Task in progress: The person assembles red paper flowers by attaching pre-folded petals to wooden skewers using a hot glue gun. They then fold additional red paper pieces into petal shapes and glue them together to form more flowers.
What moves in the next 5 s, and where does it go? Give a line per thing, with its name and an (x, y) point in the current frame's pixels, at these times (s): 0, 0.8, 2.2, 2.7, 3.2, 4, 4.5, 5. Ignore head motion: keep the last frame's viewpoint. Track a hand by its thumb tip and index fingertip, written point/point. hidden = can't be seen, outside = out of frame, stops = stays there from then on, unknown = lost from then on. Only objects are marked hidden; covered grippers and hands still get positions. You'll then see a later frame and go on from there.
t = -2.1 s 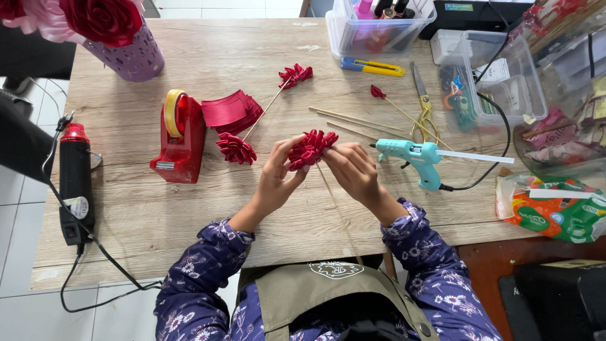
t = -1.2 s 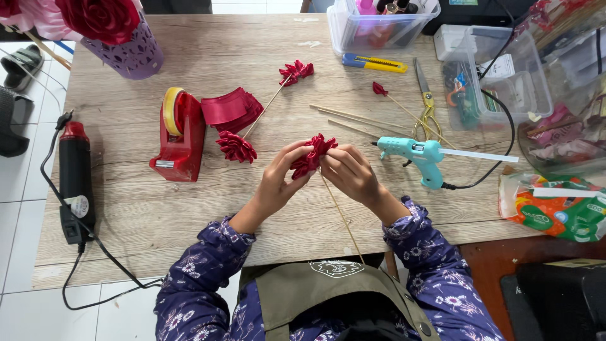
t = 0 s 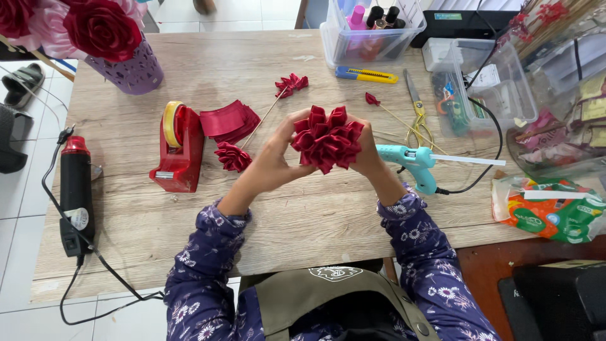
large red flower on skewer: (327, 139) (316, 144) (308, 150) (311, 145) (317, 142) (305, 121) (304, 124) (291, 113)
left hand: (320, 169)/(313, 110) (314, 144)/(311, 117) (279, 125)/(277, 105) (307, 160)/(306, 118) (286, 149)/(290, 131) (264, 100)/(304, 98) (310, 129)/(307, 107) (282, 109)/(280, 94)
right hand: (316, 140)/(325, 135) (318, 154)/(309, 129) (347, 120)/(346, 102) (322, 136)/(314, 125) (318, 140)/(312, 137) (303, 131)/(302, 101) (326, 101)/(308, 115) (311, 119)/(312, 127)

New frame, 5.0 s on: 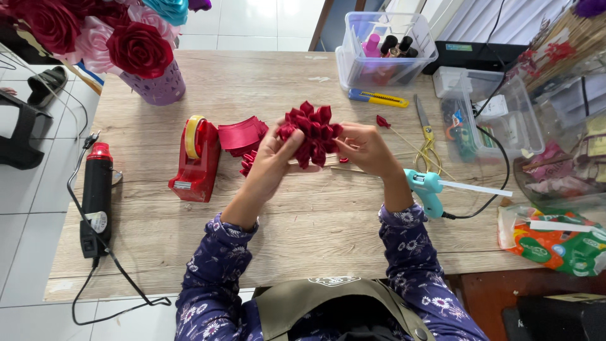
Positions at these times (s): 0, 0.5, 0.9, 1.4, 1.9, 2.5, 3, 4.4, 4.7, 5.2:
large red flower on skewer: (310, 134) (302, 134) (311, 135) (311, 134) (304, 131) (281, 141) (275, 132) (275, 132) (275, 132) (276, 127)
smaller red flower on skewer: (248, 163) (248, 163) (248, 163) (248, 163) (248, 163) (248, 163) (248, 163) (260, 178) (289, 175) (282, 175)
left hand: (302, 131)/(300, 116) (320, 143)/(295, 108) (303, 133)/(303, 110) (304, 134)/(302, 110) (278, 128)/(270, 90) (249, 146)/(248, 145) (258, 140)/(253, 141) (258, 177)/(262, 165) (284, 175)/(285, 161) (285, 148)/(253, 104)
right hand: (327, 141)/(328, 148) (330, 144)/(330, 146) (335, 147)/(334, 150) (335, 147)/(335, 150) (334, 133)/(334, 131) (305, 131)/(299, 131) (312, 118)/(298, 113) (315, 160)/(313, 159) (324, 136)/(316, 122) (291, 129)/(292, 108)

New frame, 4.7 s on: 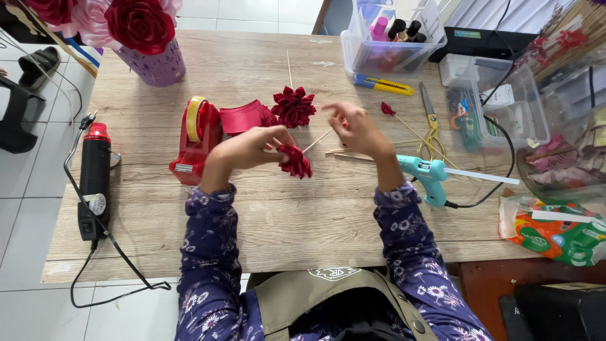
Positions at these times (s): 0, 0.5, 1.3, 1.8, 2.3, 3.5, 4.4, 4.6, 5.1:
large red flower on skewer: (294, 107) (290, 105) (320, 109) (332, 114) (516, 88) (527, 89) (510, 110) (509, 110) (500, 112)
left hand: (289, 160)/(290, 146) (291, 134)/(258, 87) (307, 127)/(302, 85) (316, 127)/(317, 84) (420, 128)/(428, 74) (480, 105)/(479, 68) (492, 115)/(489, 90) (502, 124)/(499, 88) (487, 112)/(499, 89)
right hand: (330, 122)/(322, 108) (296, 113)/(298, 92) (320, 109)/(320, 94) (328, 116)/(328, 102) (485, 105)/(491, 84) (525, 87)/(523, 80) (520, 125)/(528, 101) (520, 124)/(528, 99) (515, 126)/(524, 104)

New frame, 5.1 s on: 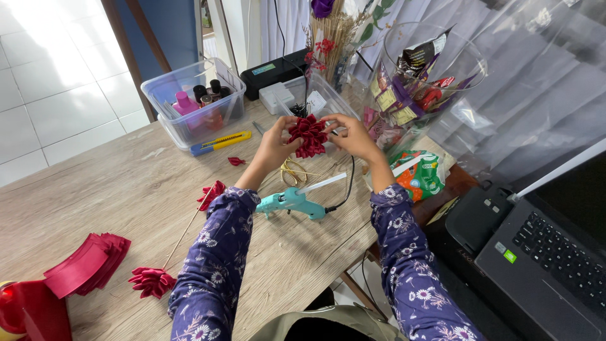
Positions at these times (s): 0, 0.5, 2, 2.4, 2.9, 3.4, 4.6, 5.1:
smaller red flower on skewer: (151, 282) (151, 282) (362, 106) (366, 106) (344, 127) (341, 132) stops
left hand: (300, 139)/(297, 118) (288, 124)/(276, 115) (304, 103)/(307, 77) (298, 141)/(286, 111) (311, 141)/(296, 118) (310, 141)/(295, 119) (291, 136)/(279, 126) (306, 138)/(287, 114)
right hand: (327, 137)/(321, 119) (337, 132)/(333, 116) (377, 114)/(376, 94) (376, 114)/(375, 103) (352, 129)/(350, 120) (350, 136)/(345, 117) (378, 148)/(369, 143) (342, 146)/(365, 118)

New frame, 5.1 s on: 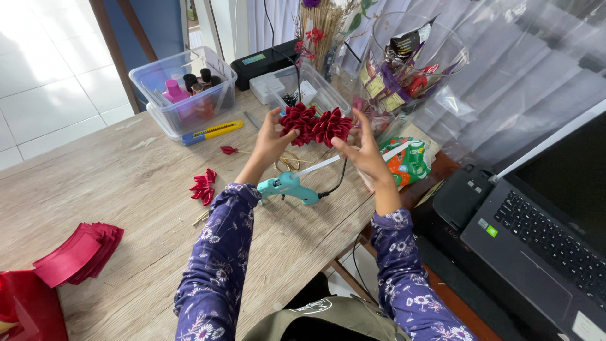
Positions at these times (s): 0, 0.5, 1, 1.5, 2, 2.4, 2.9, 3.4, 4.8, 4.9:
large red flower on skewer: (298, 123) (286, 116) (287, 116) (295, 119) (282, 143) stops
smaller red flower on skewer: (332, 127) (348, 106) (327, 107) (329, 117) (315, 139) stops
single red ribbon piece: hidden hidden hidden hidden hidden hidden hidden (160, 240) (182, 251) (185, 252)
left hand: (298, 132)/(278, 108) (280, 123)/(273, 109) (280, 120)/(273, 110) (283, 112)/(269, 108) (270, 115)/(263, 113) (240, 198)/(234, 202) (143, 221)/(143, 211) (166, 259)/(165, 255) (177, 264)/(182, 263) (176, 263)/(184, 262)
right hand: (334, 139)/(356, 111) (355, 111)/(355, 93) (332, 106)/(333, 100) (328, 124)/(340, 101) (349, 118)/(363, 98) (250, 225)/(241, 228) (207, 249)/(200, 254) (206, 235)/(188, 232) (190, 277)/(186, 258) (194, 276)/(188, 257)

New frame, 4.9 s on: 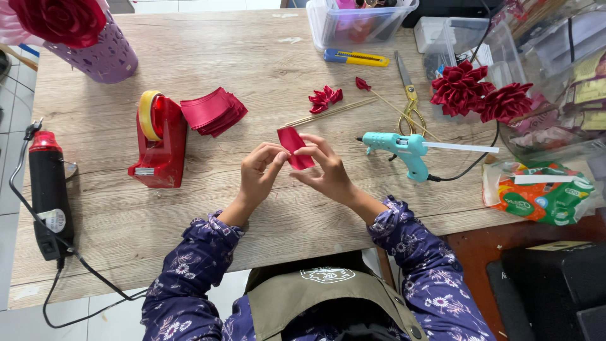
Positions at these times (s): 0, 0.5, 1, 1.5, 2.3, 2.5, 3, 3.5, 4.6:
single red ribbon piece: (294, 148) (299, 145) (292, 147) (296, 149) (299, 151) (300, 152) (301, 149) (296, 147) (298, 173)
left hand: (283, 153)/(289, 156) (285, 161)/(277, 132) (294, 150)/(277, 122) (298, 155)/(281, 126) (293, 151)/(285, 148) (292, 153)/(295, 146) (298, 157)/(296, 141) (294, 158)/(291, 140) (234, 130)/(225, 113)
right hand: (291, 172)/(296, 154) (301, 154)/(305, 153) (302, 152)/(304, 145) (303, 153)/(303, 140) (303, 154)/(303, 148) (303, 154)/(305, 149) (303, 152)/(305, 148) (303, 151)/(306, 132) (290, 163)/(283, 145)

